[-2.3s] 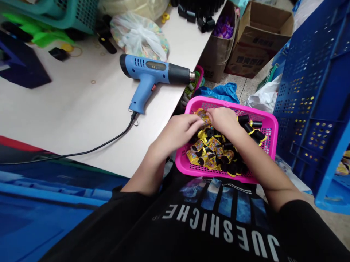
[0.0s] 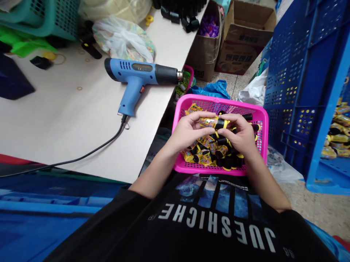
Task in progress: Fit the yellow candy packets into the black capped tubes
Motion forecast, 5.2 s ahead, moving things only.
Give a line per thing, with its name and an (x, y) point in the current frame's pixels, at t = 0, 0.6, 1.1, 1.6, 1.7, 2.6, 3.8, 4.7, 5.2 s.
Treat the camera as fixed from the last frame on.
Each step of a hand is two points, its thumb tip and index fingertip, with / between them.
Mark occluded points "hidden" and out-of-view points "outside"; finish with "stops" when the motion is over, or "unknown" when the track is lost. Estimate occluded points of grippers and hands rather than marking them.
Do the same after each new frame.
yellow candy packet: (207, 123) (213, 131) (213, 131) (216, 132) (214, 132) hidden hidden hidden hidden
black tube with yellow cap: (220, 124) (219, 131) (220, 132) (223, 133) (221, 133) hidden hidden hidden hidden
yellow candy packet: hidden hidden hidden hidden hidden (195, 118) (206, 111) (203, 109) (202, 114)
left hand: (217, 130)/(215, 115) (225, 140)/(222, 126) (225, 137)/(223, 124) (225, 137)/(226, 128) (222, 133)/(224, 128) (190, 116)/(194, 115) (205, 99)/(198, 87) (201, 106)/(197, 102) (198, 108)/(197, 108)
right hand: (216, 131)/(219, 119) (227, 125)/(211, 120) (228, 121)/(212, 119) (238, 123)/(215, 123) (246, 120)/(217, 122) (197, 107)/(198, 95) (206, 100)/(209, 88) (215, 122)/(213, 115) (220, 137)/(217, 131)

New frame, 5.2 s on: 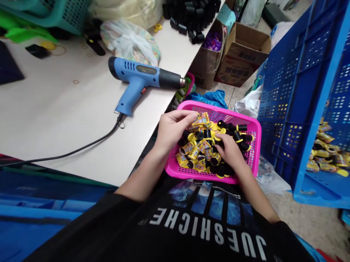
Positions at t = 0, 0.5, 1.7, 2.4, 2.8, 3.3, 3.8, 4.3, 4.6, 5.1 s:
yellow candy packet: (201, 120) (202, 121) (206, 124) (208, 129) (214, 134) (213, 141) (216, 144) (207, 153) hidden hidden
black tube with yellow cap: (219, 140) (231, 143) (229, 148) (231, 142) (232, 137) (224, 144) (223, 145) hidden hidden hidden
yellow candy packet: hidden hidden hidden hidden hidden hidden hidden hidden (203, 127) (210, 129)
left hand: (198, 114)/(196, 114) (200, 116)/(198, 116) (205, 120)/(202, 120) (208, 125)/(206, 124) (212, 131)/(209, 129) (222, 147)/(221, 135) (230, 154)/(227, 143) (209, 155)/(213, 146) (201, 138)/(203, 137) (212, 130)/(211, 119)
right hand: (216, 144)/(213, 137) (238, 137)/(230, 130) (229, 143)/(224, 133) (237, 143)/(233, 129) (234, 139)/(237, 131) (222, 150)/(223, 134) (231, 142)/(218, 139) (220, 127)/(219, 126) (207, 132)/(206, 132) (211, 130)/(211, 126)

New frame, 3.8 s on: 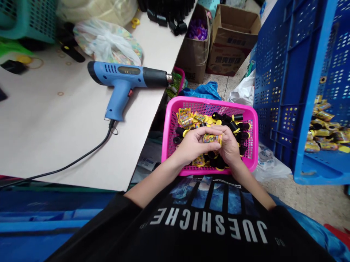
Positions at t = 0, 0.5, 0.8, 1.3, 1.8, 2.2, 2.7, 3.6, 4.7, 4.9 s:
yellow candy packet: (211, 138) (203, 148) hidden hidden hidden hidden hidden hidden hidden hidden
yellow candy packet: hidden hidden (197, 122) (202, 124) (190, 117) (198, 122) (202, 128) (204, 133) (214, 136) (210, 134)
black tube with yellow cap: hidden hidden hidden hidden hidden hidden (230, 119) (212, 133) (221, 134) (217, 134)
left hand: (225, 147)/(221, 136) (205, 150)/(209, 141) (195, 134)/(198, 132) (205, 124)/(203, 114) (194, 116)/(190, 111) (199, 118)/(195, 117) (204, 125)/(202, 126) (216, 139)/(214, 127) (208, 134)/(213, 128) (211, 137)/(215, 128)
right hand: (225, 134)/(212, 133) (215, 121)/(213, 119) (202, 128)/(202, 127) (204, 125)/(204, 121) (202, 126)/(202, 120) (214, 136)/(208, 131) (233, 122)/(233, 116) (220, 124)/(205, 122) (224, 142)/(220, 127) (221, 143)/(218, 127)

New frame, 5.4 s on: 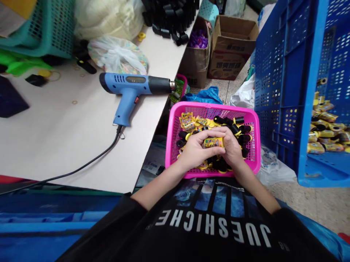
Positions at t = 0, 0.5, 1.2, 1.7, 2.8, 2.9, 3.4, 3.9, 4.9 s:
yellow candy packet: (212, 143) (200, 145) hidden hidden hidden hidden hidden hidden hidden
black tube with yellow cap: hidden hidden (214, 120) (232, 131) (217, 123) (219, 125) (231, 127) (224, 131) (215, 136)
yellow candy packet: hidden hidden hidden hidden (198, 131) (202, 126) (211, 128) (211, 132) (210, 134)
left hand: (227, 151)/(224, 138) (194, 154)/(200, 146) (194, 126)/(194, 120) (192, 114)/(192, 116) (203, 125)/(202, 119) (203, 125)/(201, 114) (209, 128)/(207, 127) (211, 129)/(210, 126) unknown
right hand: (228, 134)/(212, 131) (203, 131)/(206, 135) (217, 129)/(218, 118) (235, 125)/(232, 126) (204, 122)/(203, 122) (206, 123)/(206, 125) (232, 122)/(225, 119) (223, 135)/(224, 125) (211, 137)/(209, 128)

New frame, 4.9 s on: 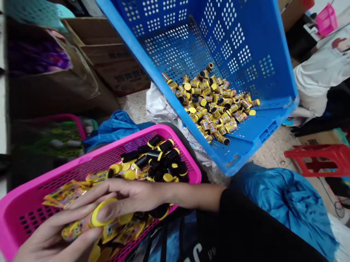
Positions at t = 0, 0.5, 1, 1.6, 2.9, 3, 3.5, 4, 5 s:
pink plastic basket: (104, 204) (104, 204) (104, 204) (146, 182) (124, 189) stops
black tube with yellow cap: (100, 214) (108, 193) (100, 188) (61, 205) hidden hidden hidden hidden hidden
yellow candy packet: (79, 226) (91, 198) (88, 191) (44, 214) hidden hidden hidden hidden hidden
black tube with yellow cap: hidden hidden hidden hidden (114, 163) (112, 166) (102, 189) (108, 163) (95, 186)
yellow candy packet: hidden hidden hidden hidden hidden hidden (75, 207) (98, 186) (55, 212)
right hand: (86, 228)/(71, 220) (93, 195)/(78, 185) (96, 185)/(89, 177) (171, 140)/(175, 127) (109, 159)/(103, 158) (100, 158)/(98, 160) (79, 205)/(84, 202) (104, 163)/(97, 154) (95, 193)/(95, 177)

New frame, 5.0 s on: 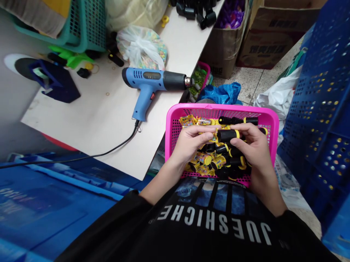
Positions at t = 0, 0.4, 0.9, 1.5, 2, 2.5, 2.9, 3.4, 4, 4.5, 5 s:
yellow candy packet: hidden hidden hidden hidden hidden hidden hidden (197, 130) (208, 129) (206, 129) (204, 132)
black tube with yellow cap: hidden hidden hidden hidden hidden hidden hidden hidden (225, 124) (220, 128) (215, 132)
left hand: (214, 134)/(213, 130) (219, 141)/(218, 138) (223, 143)/(221, 130) (228, 146)/(226, 133) (190, 130)/(189, 127) (173, 113)/(177, 106) (177, 114)/(176, 101) (189, 129)/(188, 126) (205, 131)/(201, 130) (206, 123)/(206, 123) (216, 138)/(213, 125)
right hand: (227, 141)/(229, 130) (224, 139)/(226, 129) (234, 138)/(222, 127) (230, 135)/(217, 129) (214, 126)/(212, 124) (221, 124)/(219, 122) (226, 125)/(226, 118) (204, 139)/(206, 131) (230, 124)/(224, 116) (223, 130)/(220, 121) (219, 126)/(206, 121)

